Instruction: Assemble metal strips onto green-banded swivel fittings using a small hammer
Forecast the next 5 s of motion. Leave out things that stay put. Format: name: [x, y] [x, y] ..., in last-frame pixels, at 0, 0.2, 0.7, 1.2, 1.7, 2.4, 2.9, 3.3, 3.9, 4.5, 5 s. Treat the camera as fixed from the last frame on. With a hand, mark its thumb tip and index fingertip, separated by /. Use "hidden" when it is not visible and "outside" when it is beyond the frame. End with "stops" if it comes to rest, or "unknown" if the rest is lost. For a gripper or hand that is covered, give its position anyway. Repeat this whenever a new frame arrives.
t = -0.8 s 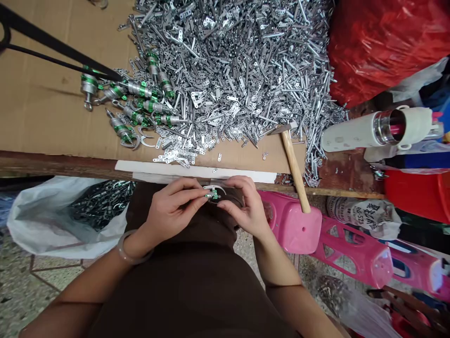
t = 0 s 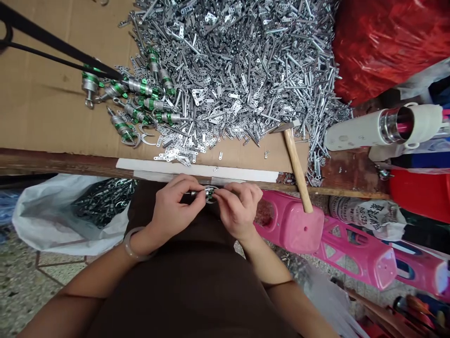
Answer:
small wooden-handled hammer: [296, 165] [296, 165] [296, 165] [296, 165] [296, 165] [295, 163] [257, 206] [291, 173] [296, 166] stops
left hand: [201, 189]/[203, 192] [203, 191]/[205, 194] [206, 194]/[213, 187] [209, 191]/[212, 182] [207, 192]/[206, 189] [207, 191]/[206, 189] [208, 191]/[205, 189] [206, 190]/[205, 189] [207, 193]/[207, 190] [207, 197]/[209, 196] [209, 196]/[209, 196]
right hand: [217, 193]/[216, 192] [216, 192]/[215, 190] [217, 183]/[216, 183] [232, 148]/[227, 147] [227, 167]/[222, 170] [284, 140]/[291, 140] [232, 197]/[227, 188] [282, 152]/[280, 148] [239, 143]/[237, 145] [221, 204]/[222, 192] [220, 196]/[214, 194]

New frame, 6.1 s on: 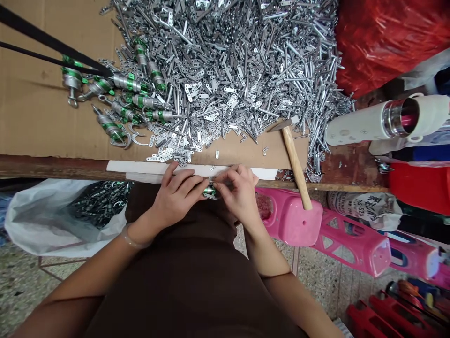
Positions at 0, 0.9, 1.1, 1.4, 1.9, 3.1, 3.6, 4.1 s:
small wooden-handled hammer: [295, 163] [295, 163] [295, 163] [297, 161] [254, 213] [303, 154] stops
white insulated bottle: [364, 125] [364, 125] [364, 125] [364, 125] [364, 125] [364, 125] [373, 121] [425, 193]
white and pink bottle lid: [431, 115] [431, 115] [431, 115] [431, 115] [431, 115] [431, 115] [437, 107] outside
left hand: [203, 192]/[211, 184] [204, 193]/[203, 190] stops
right hand: [215, 182]/[215, 183] [209, 184]/[204, 183] [218, 172]/[217, 173] [286, 140]/[293, 138] [235, 203]/[226, 189] [348, 136]/[378, 140] [354, 120]/[387, 125] [365, 206]/[444, 165]

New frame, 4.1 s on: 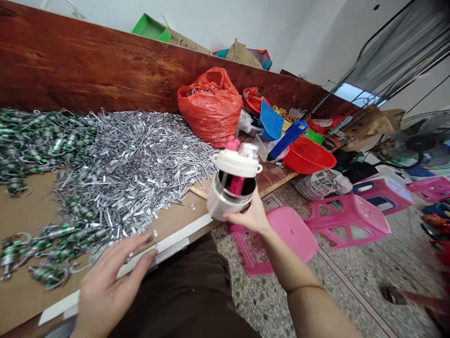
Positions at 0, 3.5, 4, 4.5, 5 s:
white insulated bottle: [229, 196] outside [294, 292] [274, 220] [250, 160]
white and pink bottle lid: [238, 161] [299, 242] [335, 264] [289, 194] [258, 145]
left hand: [149, 252]/[149, 235] [288, 235]/[276, 224] [318, 287]/[293, 218] [275, 227]/[244, 177] [116, 296]/[104, 281]
right hand: [222, 215]/[237, 178] outside/[382, 316] [282, 317]/[302, 263] [265, 229]/[281, 200] [243, 165]/[262, 156]

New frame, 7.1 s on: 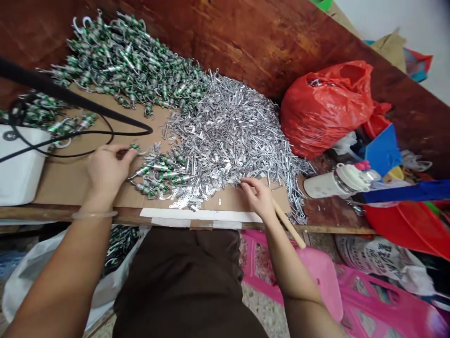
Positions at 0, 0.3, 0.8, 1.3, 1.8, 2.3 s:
green-banded swivel hook fitting: [129, 150] [135, 173] [179, 224] [196, 230] [209, 230] [215, 233]
left hand: [137, 146]/[129, 147] [138, 180]/[130, 165] [176, 231]/[181, 221] [188, 235]/[200, 226] [203, 234]/[211, 227] [211, 237]/[216, 235]
right hand: [244, 184]/[239, 182] [220, 165]/[216, 158] [217, 191]/[217, 189] [232, 182]/[223, 181] [226, 198]/[226, 202] [223, 241]/[223, 233]

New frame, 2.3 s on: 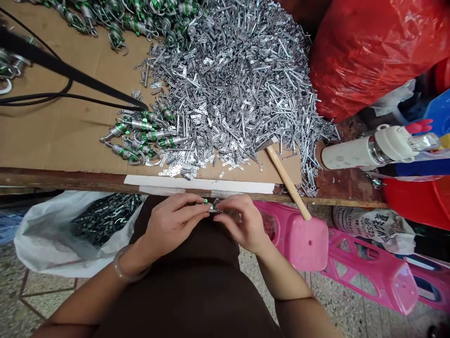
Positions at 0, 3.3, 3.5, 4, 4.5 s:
right hand: [218, 214]/[217, 206] [261, 164]/[258, 160] [237, 173]/[234, 175] [216, 208]/[218, 201] [216, 206]/[212, 203]

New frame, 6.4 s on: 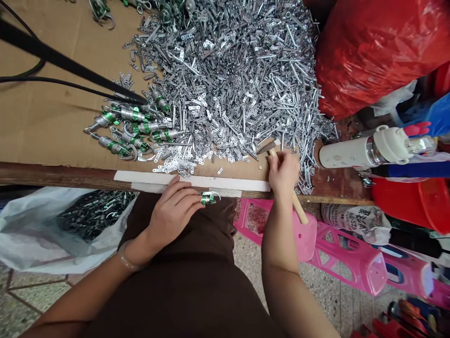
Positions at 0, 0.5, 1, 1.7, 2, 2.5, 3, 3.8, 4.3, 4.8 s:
small wooden-handled hammer: [287, 181] [244, 214] [284, 191] [291, 179] stops
green-banded swivel hook fitting: [207, 198] [207, 198] [210, 197] [210, 201] [210, 203] [210, 205] [206, 210] [212, 198] stops
left hand: [201, 200]/[204, 200] [202, 200]/[203, 200] [202, 202]/[206, 201] [196, 206]/[207, 203] [202, 207]/[210, 197] [201, 207]/[207, 204] [202, 209]/[207, 206] [204, 200]/[212, 192] [203, 201]/[208, 198] [204, 200]/[208, 198]
right hand: [270, 155]/[276, 155] [228, 211]/[221, 196] [273, 166]/[274, 154] [249, 156]/[249, 157] [229, 192]/[225, 195] [221, 206]/[215, 204] [214, 204]/[209, 206] [229, 158]/[222, 160] [212, 187]/[215, 187] [223, 184]/[219, 184]

